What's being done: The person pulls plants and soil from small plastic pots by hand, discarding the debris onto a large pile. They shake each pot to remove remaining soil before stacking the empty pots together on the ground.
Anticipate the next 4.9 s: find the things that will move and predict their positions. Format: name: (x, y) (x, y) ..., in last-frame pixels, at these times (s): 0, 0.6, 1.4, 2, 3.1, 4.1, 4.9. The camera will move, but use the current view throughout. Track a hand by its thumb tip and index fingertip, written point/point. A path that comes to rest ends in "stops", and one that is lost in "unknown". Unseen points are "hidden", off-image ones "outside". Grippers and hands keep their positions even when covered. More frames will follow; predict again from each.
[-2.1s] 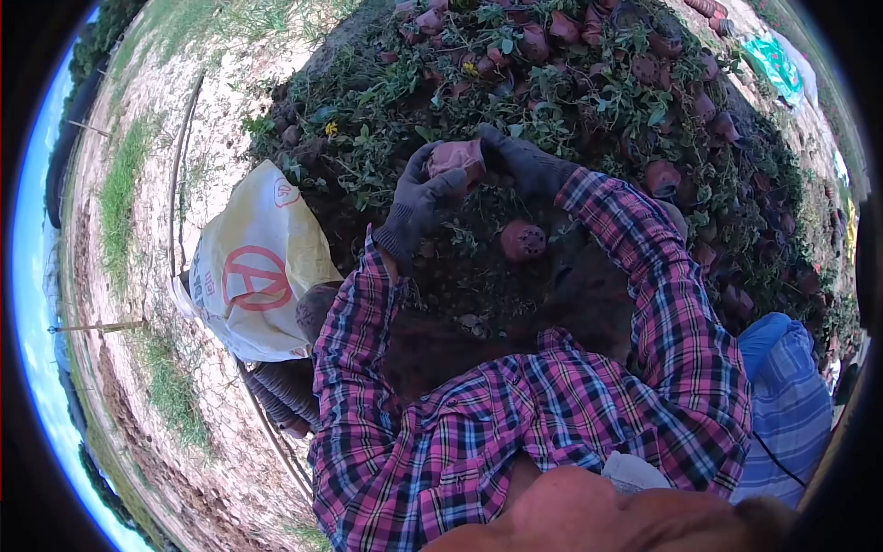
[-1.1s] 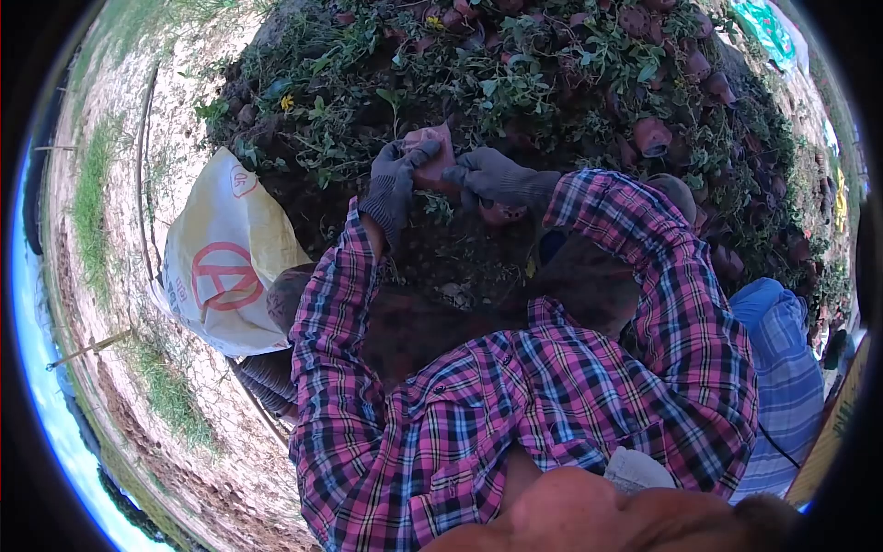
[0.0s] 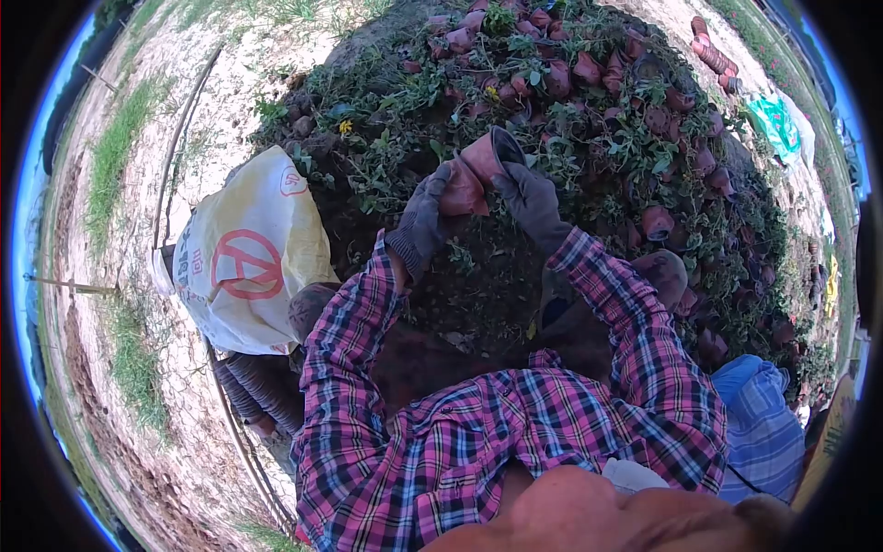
stack of reddish plastic pots: (491, 156) (483, 199) (501, 218) (491, 246) (345, 147) (390, 188) (393, 194)
small reddish plastic pot: hidden hidden hidden hidden (460, 171) (463, 218) (459, 213)
left hand: (438, 167)/(457, 170) (465, 183)/(479, 185) (439, 176)/(452, 179) (487, 234)/(493, 223) (340, 126)/(347, 136) (389, 170)/(368, 160) (389, 183)/(372, 171)
right hand: (500, 178)/(501, 166) (478, 239)/(468, 213) (519, 193)/(491, 192) (478, 211)/(466, 224) (473, 167)/(461, 155) (463, 228)/(465, 221) (444, 210)/(451, 209)

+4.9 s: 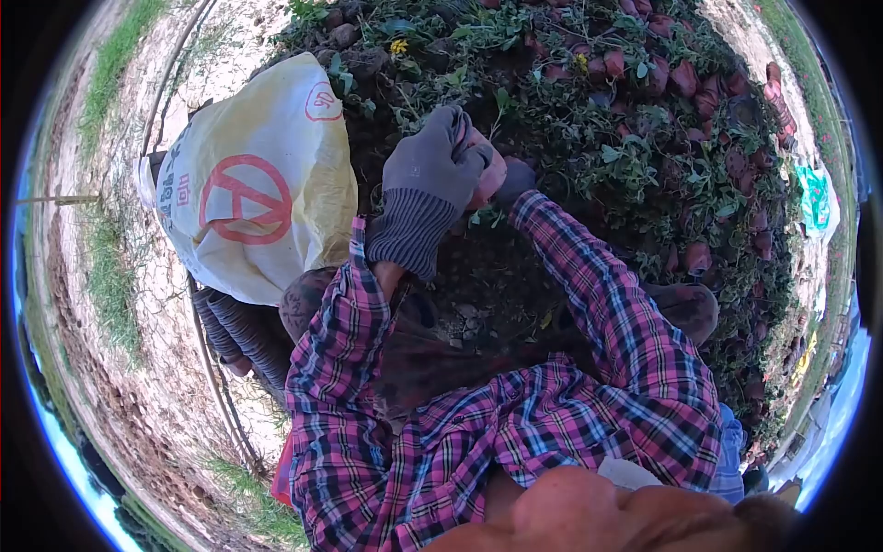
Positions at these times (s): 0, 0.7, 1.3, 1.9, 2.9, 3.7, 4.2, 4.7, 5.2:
stack of reddish plastic pots: (483, 168) (464, 147) (385, 116) (399, 116) (373, 106) (283, 103) (320, 114) (394, 96) (406, 98)
small reddish plastic pot: (509, 180) (504, 173) (492, 132) (468, 146) (434, 155) (419, 143) (409, 135) (503, 167) (495, 178)
left hand: (477, 149)/(453, 124) (456, 125)/(432, 114) (371, 92)/(361, 97) (385, 95)/(365, 101) (355, 84)/(336, 96) (262, 94)/(256, 99) (299, 101)/(291, 96) (372, 76)/(361, 72) (379, 78)/(367, 73)
right hand: (493, 173)/(499, 173) (513, 163)/(519, 156) (496, 129)/(506, 118) (474, 141)/(482, 141) (424, 143)/(435, 128) (393, 115)/(392, 99) (440, 132)/(431, 120) (517, 188)/(508, 171) (505, 184)/(509, 173)

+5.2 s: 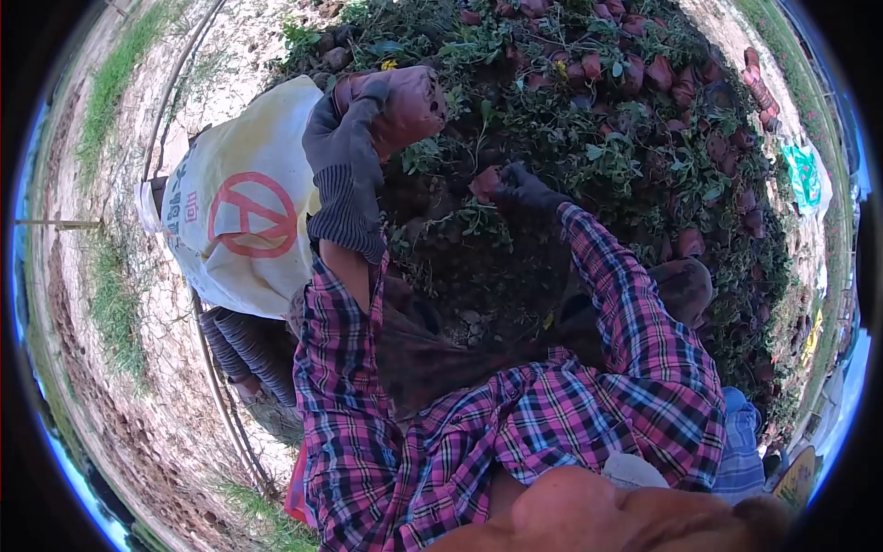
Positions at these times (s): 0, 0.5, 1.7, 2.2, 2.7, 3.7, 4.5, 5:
stack of reddish plastic pots: (400, 108) (401, 103) (373, 103) (334, 98) (402, 95) (537, 123) (526, 129) (537, 136)
small reddish plastic pot: (487, 185) (484, 199) (480, 200) (380, 61) (510, 85) (581, 112) hidden hidden
left hand: (375, 90)/(364, 87) (369, 95)/(360, 89) (333, 94)/(327, 95) (296, 100)/(291, 103) (394, 88)/(377, 84) (549, 118)/(562, 120) (538, 123)/(550, 118) (543, 164)/(533, 128)
right hand: (498, 190)/(500, 180) (488, 194)/(495, 185) (492, 192)/(500, 189) (389, 59)/(395, 56) (547, 85)/(513, 73) (600, 148)/(558, 102) (580, 168)/(541, 131) (595, 160)/(577, 127)

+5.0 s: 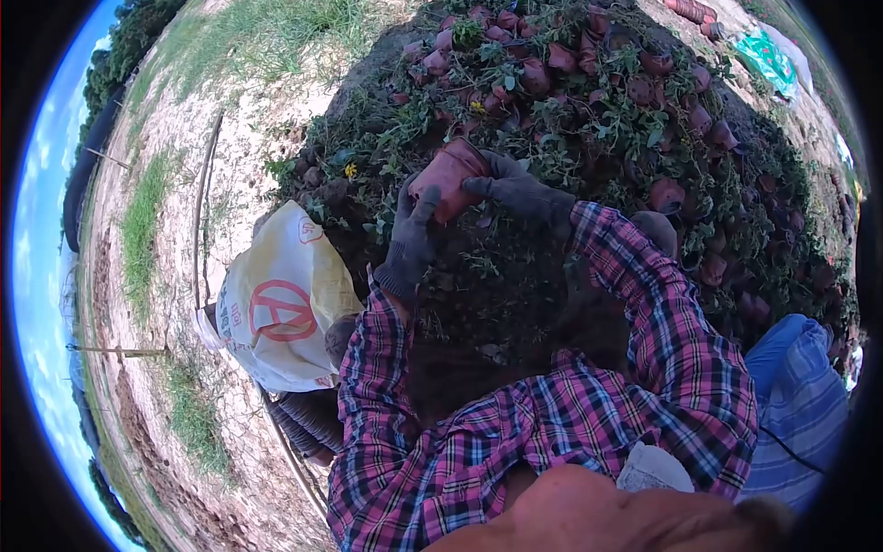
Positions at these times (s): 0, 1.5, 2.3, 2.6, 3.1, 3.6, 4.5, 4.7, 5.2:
stack of reddish plastic pots: (448, 181) (539, 288) stops
small reddish plastic pot: hidden (556, 225) (452, 226) (446, 214) (452, 188) (453, 178) (472, 180) stops
left hand: (442, 204)/(428, 181) (450, 221)/(444, 212) (447, 220)/(451, 217) (445, 227)/(448, 207) (463, 207)/(451, 189) (464, 200)/(453, 190) (496, 207)/(472, 167) (479, 203)/(458, 167) (492, 210)/(471, 176)
right hand: (470, 181)/(454, 162) (553, 221)/(554, 224) (472, 234)/(477, 240) (484, 203)/(485, 188) (469, 185)/(490, 170) (454, 176)/(472, 154) (460, 162)/(462, 165) (460, 168)/(462, 166) (457, 188)/(448, 173)

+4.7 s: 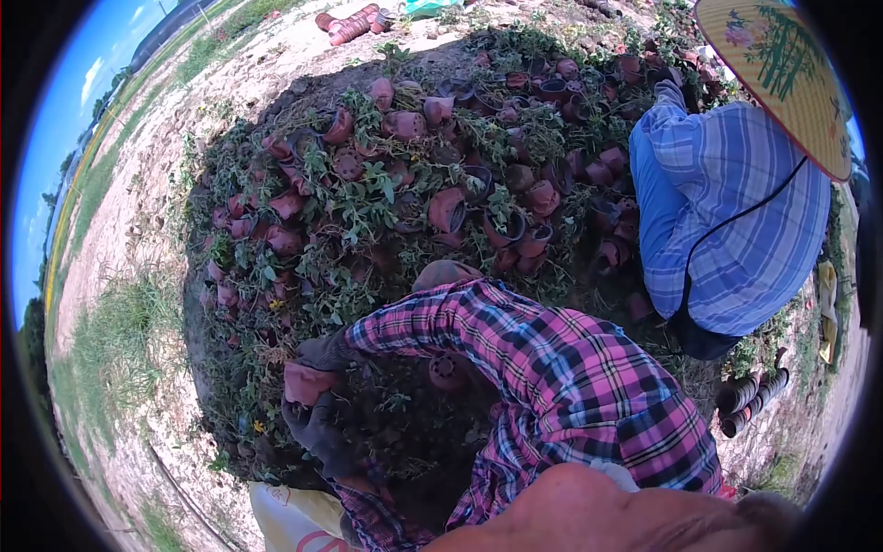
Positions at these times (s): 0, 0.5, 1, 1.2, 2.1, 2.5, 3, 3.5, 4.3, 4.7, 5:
small reddish plastic pot: (309, 382) (316, 382) (376, 417) (391, 427) (432, 366) (431, 374) hidden hidden hidden hidden hidden
small reddish plastic pot: (447, 210) (447, 210) (447, 210) (447, 210) (447, 210) (447, 210) (447, 210) (417, 227) (348, 407) (320, 412) (314, 399)
left hand: (324, 397)/(291, 387) (332, 397)/(298, 391) (366, 430)/(344, 413) (380, 431)/(368, 422) (434, 370)/(422, 363) (456, 379)/(429, 358) (441, 381)/(402, 364) (404, 374)/(387, 371) (341, 408)/(332, 399) (342, 406)/(308, 416) (314, 422)/(307, 414)
right hand: (298, 376)/(301, 369) (316, 382)/(302, 377) (350, 337)/(350, 329) (318, 359)/(325, 344) (451, 361)/(418, 365) (449, 376)/(437, 364) (387, 243)/(400, 236) (408, 226)/(415, 218) (341, 403)/(343, 387) (329, 393)/(335, 395) (317, 377)/(322, 382)

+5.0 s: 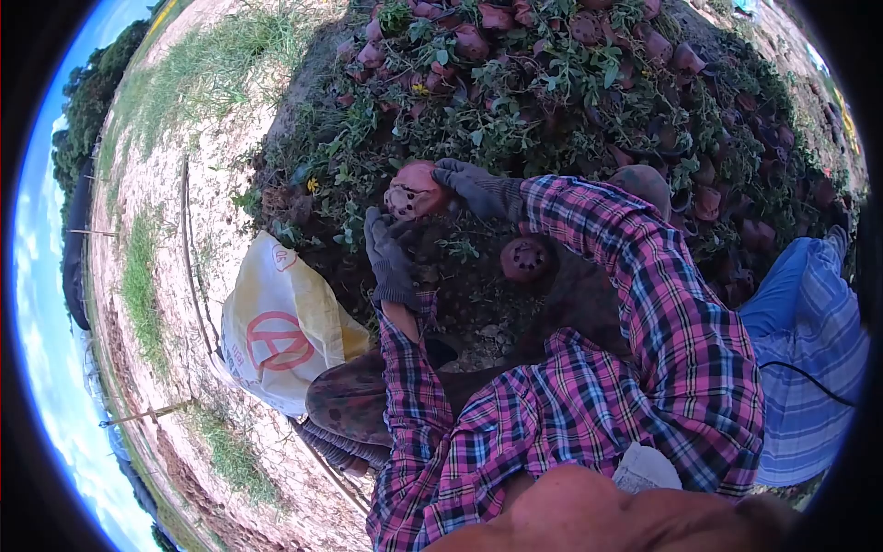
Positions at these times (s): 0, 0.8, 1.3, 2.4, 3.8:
small reddish plastic pot: (415, 190) (411, 208) (508, 247) (363, 270) hidden
left hand: (396, 212)/(390, 200) (378, 210)/(386, 211) (482, 246)/(490, 248) (325, 334)/(295, 313) (255, 359)/(236, 348)
right hand: (433, 173)/(431, 181) (430, 196)/(435, 197) (528, 234)/(523, 233) (374, 268)/(374, 266) (651, 154)/(657, 163)

